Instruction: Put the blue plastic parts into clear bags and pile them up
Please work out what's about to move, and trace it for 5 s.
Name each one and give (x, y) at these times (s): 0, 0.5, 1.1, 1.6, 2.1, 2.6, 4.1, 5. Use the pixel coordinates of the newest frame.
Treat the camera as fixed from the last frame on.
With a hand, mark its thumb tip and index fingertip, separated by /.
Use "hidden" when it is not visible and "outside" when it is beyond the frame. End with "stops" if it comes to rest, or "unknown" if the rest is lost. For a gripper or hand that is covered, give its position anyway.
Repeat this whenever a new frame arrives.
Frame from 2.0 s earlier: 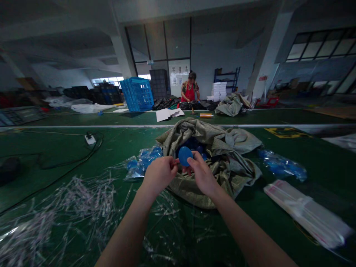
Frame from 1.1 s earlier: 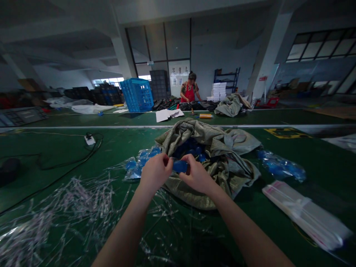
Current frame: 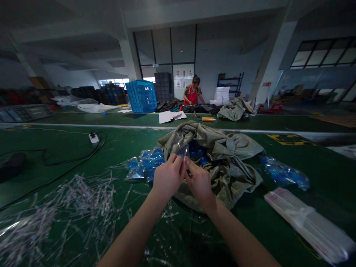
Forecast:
small clear plastic bag: (181, 150) (184, 147) (183, 149) (182, 149) (183, 151) (186, 150) (184, 150) (179, 158)
right hand: (184, 168)/(183, 157) (189, 165)/(187, 154) (189, 162)/(193, 152) (190, 160)/(193, 150) (188, 159)/(192, 151) (190, 157)/(195, 148) (190, 157)/(194, 149) (183, 164)/(184, 152)

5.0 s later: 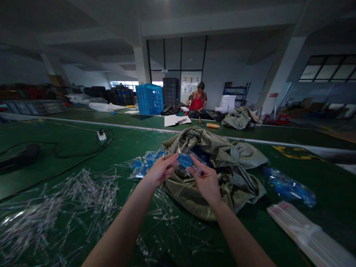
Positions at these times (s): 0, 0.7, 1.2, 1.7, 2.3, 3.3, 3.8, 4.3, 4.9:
blue plastic disc: (185, 160) (192, 157) (191, 156) (191, 156) (184, 162) (190, 157) (191, 170) (192, 170) (195, 185)
small clear plastic bag: (185, 161) (192, 157) (193, 156) (191, 159) (182, 164) (190, 158) (193, 162) (191, 162) (195, 177)
left hand: (179, 155)/(181, 158) (188, 160)/(188, 168) (192, 163)/(191, 170) (193, 167)/(193, 173) (171, 153)/(176, 160) (188, 159)/(187, 161) (184, 156)/(184, 156) (182, 157)/(183, 160) (184, 169)/(185, 172)
right hand: (188, 168)/(189, 156) (194, 166)/(197, 154) (194, 166)/(197, 156) (195, 164)/(196, 154) (188, 170)/(188, 158) (202, 157)/(200, 159) (199, 160)/(199, 163) (201, 166)/(200, 168) (204, 179)/(203, 180)

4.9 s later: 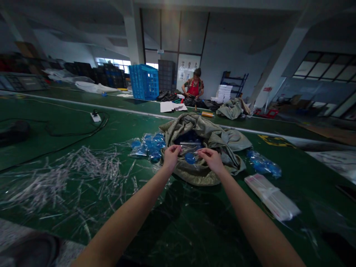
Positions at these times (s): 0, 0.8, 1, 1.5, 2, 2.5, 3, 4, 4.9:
blue plastic disc: (190, 158) (191, 168) (191, 168) (189, 166) (189, 167) (188, 166) (189, 166) (190, 168) (193, 159)
small clear plastic bag: (190, 152) (191, 161) (192, 163) (189, 161) (189, 160) (188, 162) (190, 162) (190, 163) (191, 153)
left hand: (181, 146)/(182, 148) (188, 153)/(190, 156) (189, 154)/(190, 155) (183, 156)/(185, 155) (184, 155)/(186, 157) (181, 155)/(180, 155) (191, 152)/(193, 151) (187, 153)/(189, 153) (151, 146)/(149, 147)
right hand: (198, 152)/(197, 154) (189, 160)/(184, 161) (191, 159)/(185, 160) (195, 152)/(196, 148) (195, 151)/(196, 153) (193, 152)/(192, 154) (192, 153)/(189, 151) (192, 155)/(187, 154) (200, 147)/(199, 145)

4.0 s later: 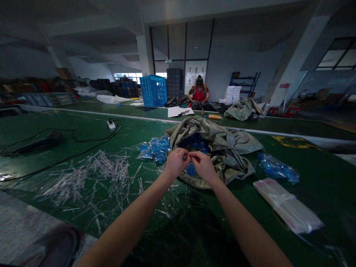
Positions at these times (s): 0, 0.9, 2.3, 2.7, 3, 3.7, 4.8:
blue plastic disc: (191, 170) (193, 161) (181, 171) (181, 170) (180, 170) (181, 173) (183, 174)
small clear plastic bag: (191, 165) (192, 155) (182, 170) (181, 169) (181, 169) (181, 172) (183, 174)
left hand: (188, 155)/(189, 156) (155, 149)/(153, 150) (176, 168)/(176, 167) (170, 156)/(171, 165) (173, 159)/(173, 163) (176, 167)/(176, 171) (178, 176)/(177, 178)
right hand: (192, 157)/(188, 156) (200, 149)/(199, 147) (189, 164)/(189, 162) (189, 163)/(189, 162) (188, 163)/(189, 162) (188, 165)/(192, 160) (189, 173)/(191, 166)

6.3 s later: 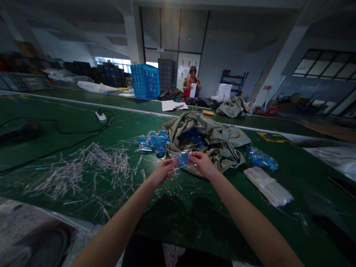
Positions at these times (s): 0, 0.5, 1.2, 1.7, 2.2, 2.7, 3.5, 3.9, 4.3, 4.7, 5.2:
blue plastic disc: (182, 159) (192, 164) hidden hidden hidden hidden hidden hidden hidden hidden hidden
small clear plastic bag: (182, 159) (191, 165) hidden hidden hidden hidden hidden hidden hidden hidden hidden
small clear plastic bag: hidden hidden hidden hidden (252, 171) (232, 152) (203, 145) (204, 145) (203, 146) (203, 144) (204, 141)
left hand: (178, 161)/(177, 164) (186, 166)/(183, 169) (158, 137)/(156, 137) (185, 141)/(183, 141) (197, 155)/(198, 148) (197, 157)/(197, 150) (200, 143)/(202, 143) (203, 146)/(201, 145) (203, 147)/(201, 146) (200, 144)/(199, 146) (198, 140)/(198, 142)
right hand: (189, 156)/(189, 156) (197, 165)/(196, 165) (249, 176)/(251, 175) (253, 177)/(253, 177) (251, 175)/(253, 177) (244, 149)/(245, 149) (205, 138)/(204, 144) (204, 143)/(203, 146) (204, 144)/(202, 148) (207, 144)/(208, 147) (209, 144)/(211, 148)

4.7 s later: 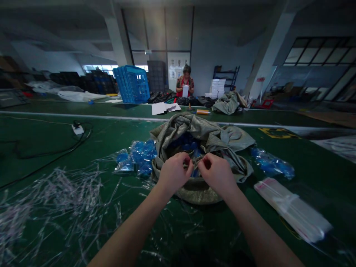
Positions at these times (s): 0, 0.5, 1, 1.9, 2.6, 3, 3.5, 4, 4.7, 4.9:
blue plastic disc: (196, 172) (196, 172) (196, 172) (193, 157) (189, 163) (189, 160) (190, 158) (194, 150) (192, 153) (190, 153)
small clear plastic bag: (196, 162) (196, 159) (192, 155) (181, 156) (183, 158) (176, 155) (178, 150) (187, 146) stops
left hand: (191, 162)/(190, 164) (186, 159)/(187, 162) (183, 157)/(182, 159) (176, 156)/(174, 155) (182, 158)/(180, 161) (183, 160)/(181, 160) (187, 160)/(185, 160) (191, 163)/(185, 168) (192, 166)/(191, 172) (191, 161)/(186, 163)
right hand: (201, 161)/(203, 166) (203, 162)/(207, 169) (200, 163)/(204, 170) (191, 162)/(196, 159) (186, 168)/(190, 161) (188, 163)/(190, 156) (190, 163)/(192, 158) (195, 155)/(199, 155) (192, 159)/(195, 149) (193, 161)/(193, 151)

